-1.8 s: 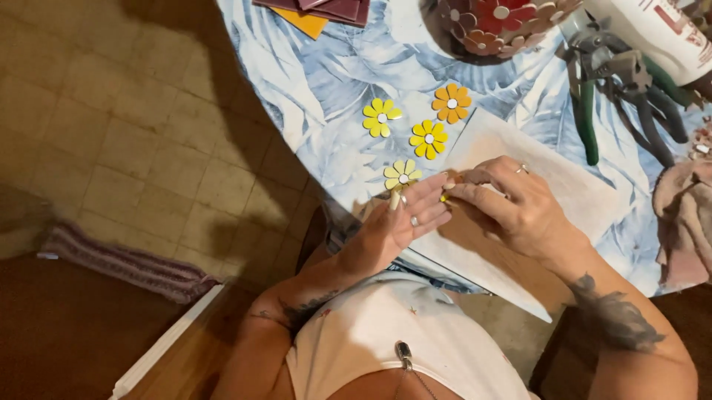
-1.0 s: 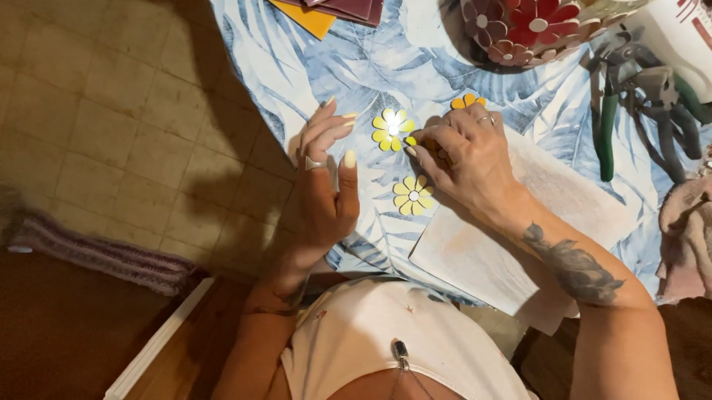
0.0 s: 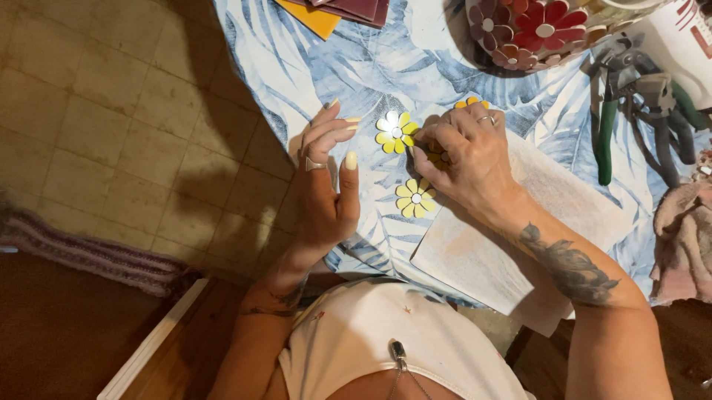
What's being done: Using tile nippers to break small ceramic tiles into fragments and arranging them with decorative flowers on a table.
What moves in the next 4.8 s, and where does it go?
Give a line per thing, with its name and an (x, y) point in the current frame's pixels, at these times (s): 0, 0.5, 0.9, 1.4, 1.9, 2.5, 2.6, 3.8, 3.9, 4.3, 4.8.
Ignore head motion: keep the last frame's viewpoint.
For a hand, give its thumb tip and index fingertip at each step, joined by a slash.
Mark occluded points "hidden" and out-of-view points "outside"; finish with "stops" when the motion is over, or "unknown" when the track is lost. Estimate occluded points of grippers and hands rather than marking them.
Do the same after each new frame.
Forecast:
left hand: (350, 159)/(356, 133) (355, 168)/(354, 151) (362, 155)/(354, 134) (359, 157)/(358, 147) stops
right hand: (416, 145)/(423, 139) (545, 131)/(545, 141) (518, 143)/(521, 142) (468, 167)/(472, 160) (458, 195)/(461, 185) (438, 213)/(448, 201) (438, 212)/(447, 202) (424, 205)/(426, 195) stops

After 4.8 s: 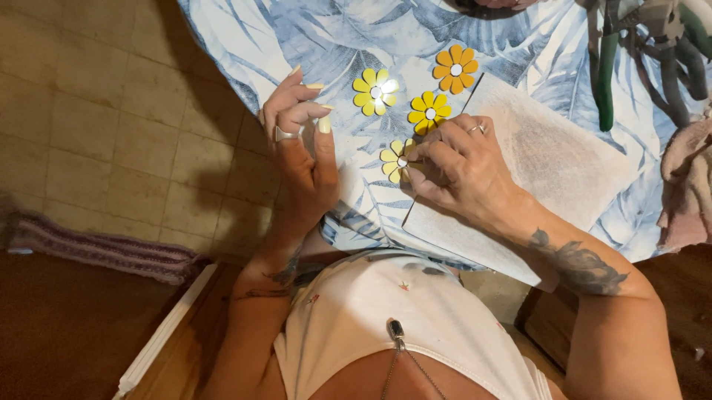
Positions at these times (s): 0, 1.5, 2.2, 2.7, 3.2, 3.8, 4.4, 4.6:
small round white tile: (402, 162) hidden (503, 246) (503, 238) (524, 243) (519, 249) hidden hidden
left hand: (317, 125)/(326, 111) (507, 256)/(512, 236) (509, 253)/(515, 247) (497, 259)/(494, 242) (501, 305)/(501, 272) (518, 268)/(506, 264) (489, 294)/(501, 265) (477, 290)/(494, 261)
right hand: (406, 167)/(411, 155) (497, 242)/(515, 231) (531, 246)/(506, 240) (516, 248)/(495, 247) (541, 251)/(524, 270) (538, 256)/(521, 275) (541, 253)/(550, 251) (516, 242)/(523, 244)

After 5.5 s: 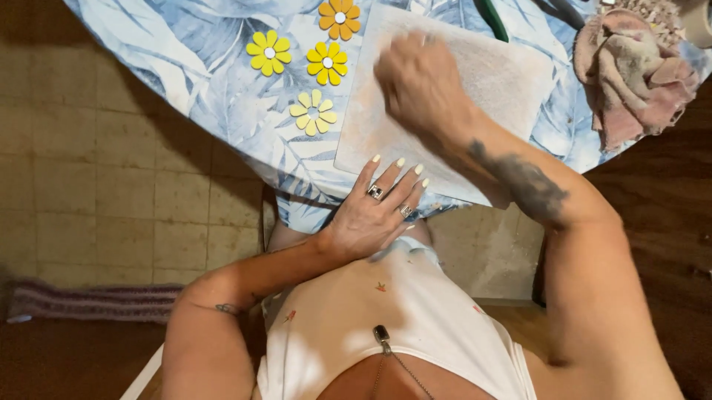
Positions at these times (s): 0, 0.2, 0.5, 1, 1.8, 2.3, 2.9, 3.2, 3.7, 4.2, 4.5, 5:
left hand: (414, 220)/(422, 186) (413, 218)/(420, 186) (425, 222)/(427, 182) (417, 178)/(427, 154) (425, 182)/(423, 166) (418, 212)/(415, 185) (403, 225)/(410, 185) (401, 225)/(409, 192) (423, 179)/(428, 151) (418, 168)/(424, 153) (419, 203)/(416, 187) (402, 229)/(409, 190)
right hand: (385, 78)/(395, 84) (401, 142)/(408, 135) (504, 170)/(502, 141) (434, 161)/(430, 177) (431, 165)/(429, 186) (467, 177)/(472, 171) (376, 63)/(392, 82) (487, 174)/(493, 174) (433, 160)/(426, 177) (432, 155)/(424, 172) (456, 168)/(464, 166) (375, 65)/(389, 76)

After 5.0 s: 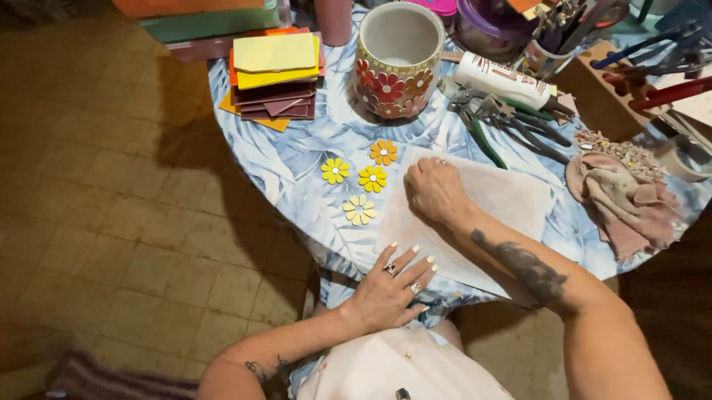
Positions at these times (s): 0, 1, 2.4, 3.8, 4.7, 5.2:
left hand: (425, 308)/(431, 272) (419, 306)/(430, 271) (437, 292)/(444, 265) (417, 307)/(436, 272) (453, 225)/(459, 208) (452, 252)/(447, 240)
right hand: (407, 180)/(417, 188) (440, 248)/(452, 248) (483, 262)/(491, 261) (453, 255)/(459, 243) (456, 219)/(449, 233) (468, 236)/(466, 242)

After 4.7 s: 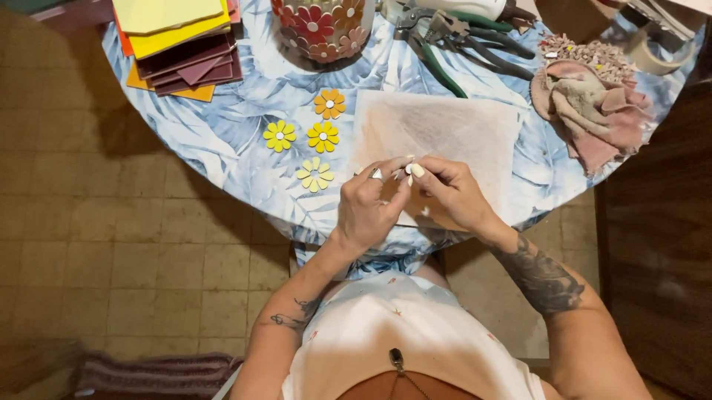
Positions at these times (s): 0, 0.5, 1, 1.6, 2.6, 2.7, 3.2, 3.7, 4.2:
left hand: (407, 176)/(410, 157) (413, 205)/(406, 192) (401, 265)/(411, 219) (390, 265)/(407, 220) (409, 191)/(400, 165) (416, 185)/(409, 155) (406, 176)/(410, 160) (416, 238)/(414, 211) (401, 259)/(409, 218)
right hand: (410, 168)/(406, 185) (428, 183)/(427, 188) (386, 164)/(396, 170) (434, 211)/(440, 205) (425, 160)/(430, 179) (419, 162)/(417, 182) (418, 159)/(421, 187) (461, 198)/(468, 195) (377, 124)/(387, 128)

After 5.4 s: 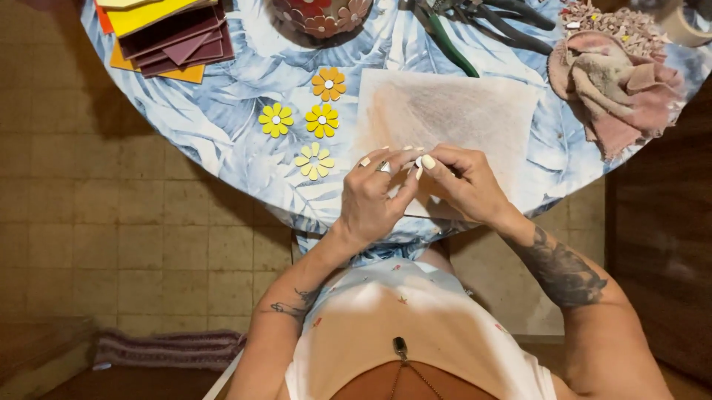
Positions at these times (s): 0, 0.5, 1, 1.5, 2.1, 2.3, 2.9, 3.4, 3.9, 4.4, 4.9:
small round white tile: (419, 162) hidden hidden hidden (424, 174) (425, 176) hidden hidden hidden hidden (440, 166)
left hand: (418, 170)/(420, 153) (420, 186)/(415, 175) (410, 241)/(414, 196) (416, 244)/(415, 198) (420, 184)/(422, 166) (420, 183)/(425, 167) (421, 238)/(419, 199) (414, 243)/(419, 200) (413, 245)/(418, 199) (416, 248)/(422, 202) (433, 185)/(432, 157)
right hand: (422, 159)/(419, 177) (434, 170)/(438, 181) (399, 159)/(404, 152) (454, 172)/(456, 165) (427, 172)/(421, 186) (433, 165)/(428, 192) (472, 201)/(478, 200) (410, 158)/(421, 161) (389, 123)/(398, 124) (470, 179)/(470, 170) (441, 164)/(449, 182)

